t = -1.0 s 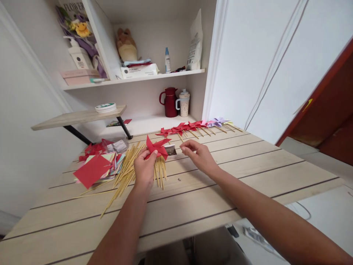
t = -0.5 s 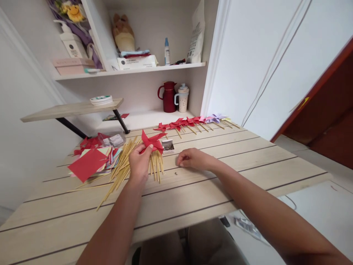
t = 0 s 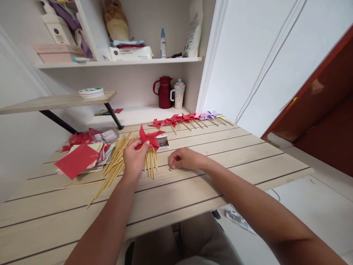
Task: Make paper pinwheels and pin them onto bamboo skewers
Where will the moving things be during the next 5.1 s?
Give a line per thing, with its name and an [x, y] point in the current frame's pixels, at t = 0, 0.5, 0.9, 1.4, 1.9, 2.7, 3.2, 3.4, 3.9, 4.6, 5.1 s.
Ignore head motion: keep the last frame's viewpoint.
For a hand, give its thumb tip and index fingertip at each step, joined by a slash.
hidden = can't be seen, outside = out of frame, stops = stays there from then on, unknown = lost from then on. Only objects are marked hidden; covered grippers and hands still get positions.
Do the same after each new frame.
red paper pinwheel: [149, 138] [150, 139] [150, 139] [149, 138] [149, 138] [151, 140] [147, 138] [151, 139] [158, 140] [161, 143] [161, 143]
small metal thumbtack: [170, 169] hidden hidden hidden [168, 171] [169, 158] [169, 149] [167, 148] [166, 148] hidden hidden
left hand: [149, 142]/[149, 141] [149, 142]/[148, 141] [149, 141]/[148, 142] [148, 141]/[147, 142] [149, 141]/[148, 143] [149, 142]/[149, 143] [149, 141]/[148, 142] [152, 142]/[151, 142] [158, 143]/[157, 142] [162, 145]/[159, 144] [163, 144]/[161, 144]
right hand: [173, 168]/[172, 168] [171, 173]/[171, 170] [171, 172]/[169, 170] [170, 172]/[169, 169] [171, 173]/[168, 170] [169, 171]/[168, 171] [168, 148]/[171, 149] [167, 148]/[169, 150] stops

